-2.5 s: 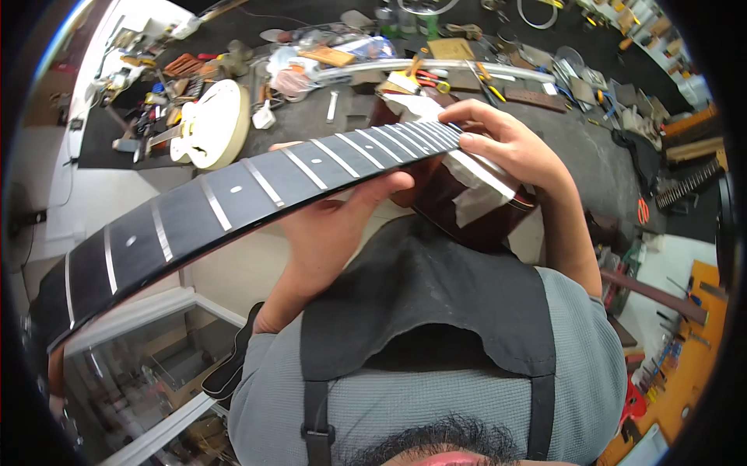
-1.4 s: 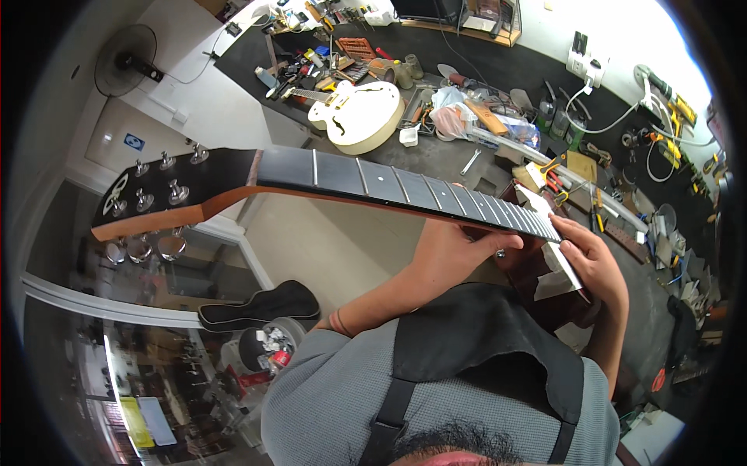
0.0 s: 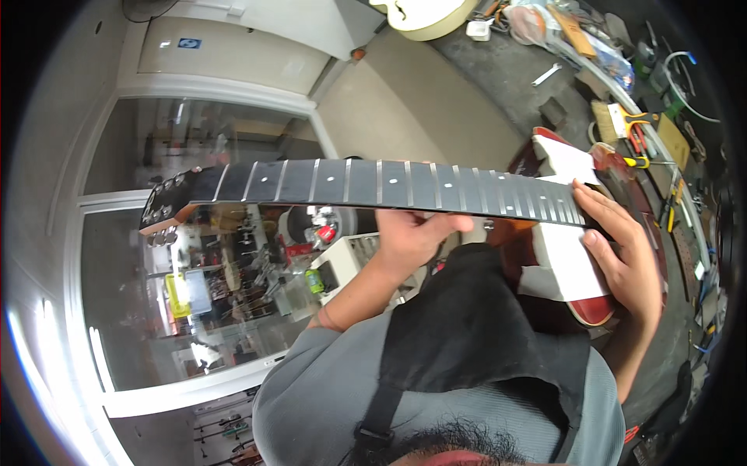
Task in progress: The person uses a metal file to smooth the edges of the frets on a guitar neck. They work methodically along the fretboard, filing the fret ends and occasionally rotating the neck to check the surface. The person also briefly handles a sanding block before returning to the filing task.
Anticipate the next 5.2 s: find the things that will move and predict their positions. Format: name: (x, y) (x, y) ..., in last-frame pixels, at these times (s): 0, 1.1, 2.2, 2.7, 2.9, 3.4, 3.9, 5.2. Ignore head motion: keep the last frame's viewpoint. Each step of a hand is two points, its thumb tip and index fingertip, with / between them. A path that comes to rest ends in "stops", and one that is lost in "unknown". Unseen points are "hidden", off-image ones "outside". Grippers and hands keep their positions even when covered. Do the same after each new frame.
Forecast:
red acoustic guitar: (531, 200) (385, 151) (454, 152) (539, 176) (548, 180) (556, 142) (528, 96) (581, 148)
small dark brown block: (552, 112) (552, 112) (606, 175) (632, 262) (635, 261) (637, 256) (637, 256) (637, 262)
left hand: (469, 220)/(441, 185) (277, 101)/(301, 88) (476, 141)/(478, 154) (593, 238)/(580, 232) (605, 260)/(590, 249) (607, 229)/(591, 224) (589, 160)/(576, 167) (622, 227)/(605, 220)
right hand: (589, 235)/(581, 193) (397, 183)/(419, 174) (595, 191)/(612, 170) (621, 274)/(645, 257) (623, 276)/(647, 260) (573, 164)/(574, 145) (530, 94)/(528, 88) (616, 275)/(638, 268)

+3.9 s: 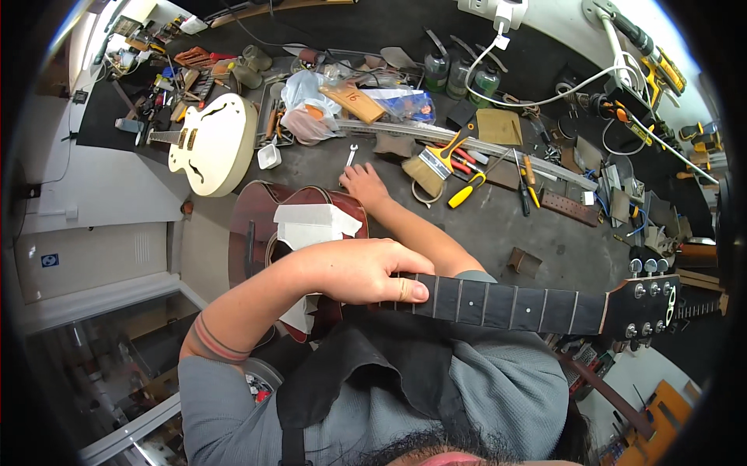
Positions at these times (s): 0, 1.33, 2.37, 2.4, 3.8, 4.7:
red acoustic guitar: (338, 268) (420, 247) (423, 243) (423, 245) (421, 247) (427, 237)
small silver wrench: (350, 160) hidden (530, 304) (534, 306) hidden hidden
yellow-handled paintbrush: (435, 163) (435, 163) (435, 163) (435, 163) (435, 149) (448, 140)
roll of masking tape: (427, 192) (427, 192) (427, 192) (427, 192) (435, 182) (480, 163)
yellow and black handled tool: (467, 190) (467, 190) (467, 190) (467, 190) (490, 168) (502, 163)
left hand: (427, 298)/(418, 297) (494, 277)/(476, 279) (490, 261)/(478, 262) (490, 262)/(478, 262) (497, 275)/(490, 265) (500, 266)/(492, 256)
right hand: (347, 188)/(343, 181) (517, 278)/(533, 255) (525, 305)/(528, 297) (530, 308)/(533, 300) (452, 192)/(443, 183) (517, 256)/(518, 223)

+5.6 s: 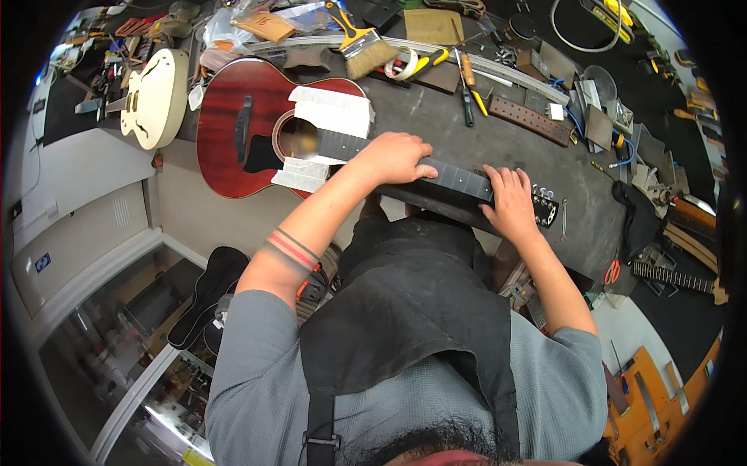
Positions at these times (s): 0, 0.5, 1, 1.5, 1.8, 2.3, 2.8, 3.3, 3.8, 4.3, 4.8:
metal file with dark green handle: (465, 96) (467, 95) (463, 129) (465, 212) (453, 245) (459, 258) (404, 268) (313, 207) (305, 149) (315, 142) (306, 149)
left hand: (432, 175)/(424, 155) (399, 182)/(399, 144) (397, 191)/(396, 167) (441, 224)/(460, 194) (420, 251)/(450, 230) (412, 271)/(447, 253) (389, 267)/(407, 252) (308, 207)/(330, 203) (298, 169)/(304, 151) (299, 165)/(311, 145) (295, 170)/(304, 150)
right hand: (487, 207)/(488, 168) (471, 121)/(482, 113) (460, 133)/(471, 140) (474, 191)/(466, 196) (546, 181)/(530, 188) (503, 231)/(497, 220) (455, 238)/(452, 230) (361, 183)/(358, 176) (344, 162)/(334, 139) stops

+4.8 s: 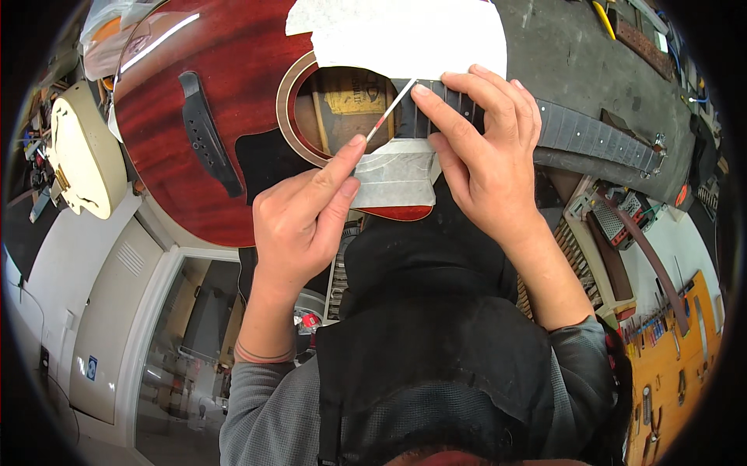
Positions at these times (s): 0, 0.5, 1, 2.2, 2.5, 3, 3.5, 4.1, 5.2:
metal file with dark green handle: (369, 137) (370, 136) (387, 110) (375, 127) (365, 140) (380, 122) (372, 138) (373, 143) (388, 127)
left hand: (352, 179)/(361, 136) (351, 176)/(366, 131) (346, 163)/(369, 117) (350, 183)/(358, 137) (347, 192)/(357, 140) (347, 185)/(359, 132) (355, 196)/(358, 144) (356, 187)/(362, 135) (360, 187)/(374, 138)

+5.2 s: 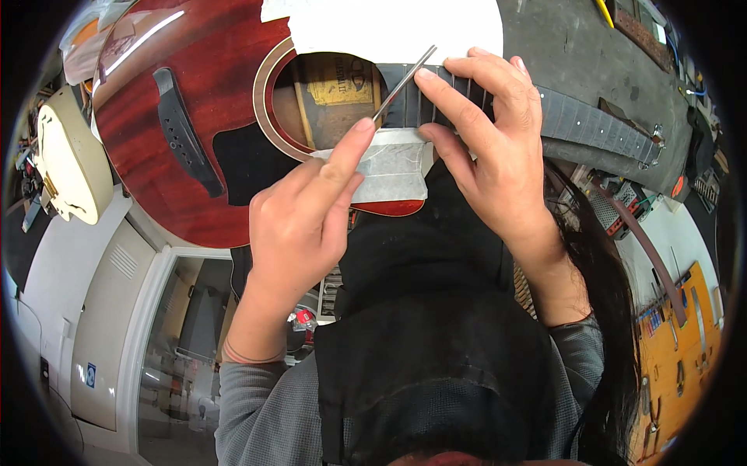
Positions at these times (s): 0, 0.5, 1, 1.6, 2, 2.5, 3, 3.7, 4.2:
metal file with dark green handle: (375, 118) (365, 133) (330, 133) (386, 133) (383, 131) (375, 139) (397, 114) (381, 138) (400, 114)
left hand: (346, 183)/(360, 129) (350, 184)/(366, 128) (313, 175)/(324, 123) (358, 195)/(368, 142) (354, 194)/(367, 135) (353, 196)/(360, 144) (365, 183)/(387, 121) (354, 202)/(362, 151) (371, 187)/(384, 127)
right hand: (437, 131)/(422, 83) (437, 131)/(424, 83) (444, 131)/(427, 74) (460, 131)/(447, 82) (457, 132)/(444, 82) stops

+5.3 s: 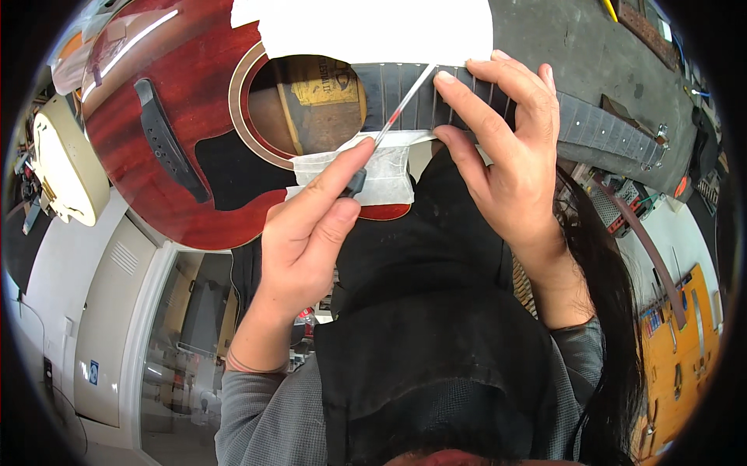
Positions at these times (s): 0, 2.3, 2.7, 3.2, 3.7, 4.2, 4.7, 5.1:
metal file with dark green handle: (378, 140) (392, 104) (411, 117) (401, 129) (394, 138) (413, 114) (416, 112) (435, 111)
left hand: (355, 202)/(365, 149) (357, 174)/(383, 112) (377, 190)/(388, 136) (370, 192)/(397, 129) (366, 201)/(377, 142) (378, 191)/(394, 130) (377, 182)/(405, 120) (392, 187)/(411, 129)

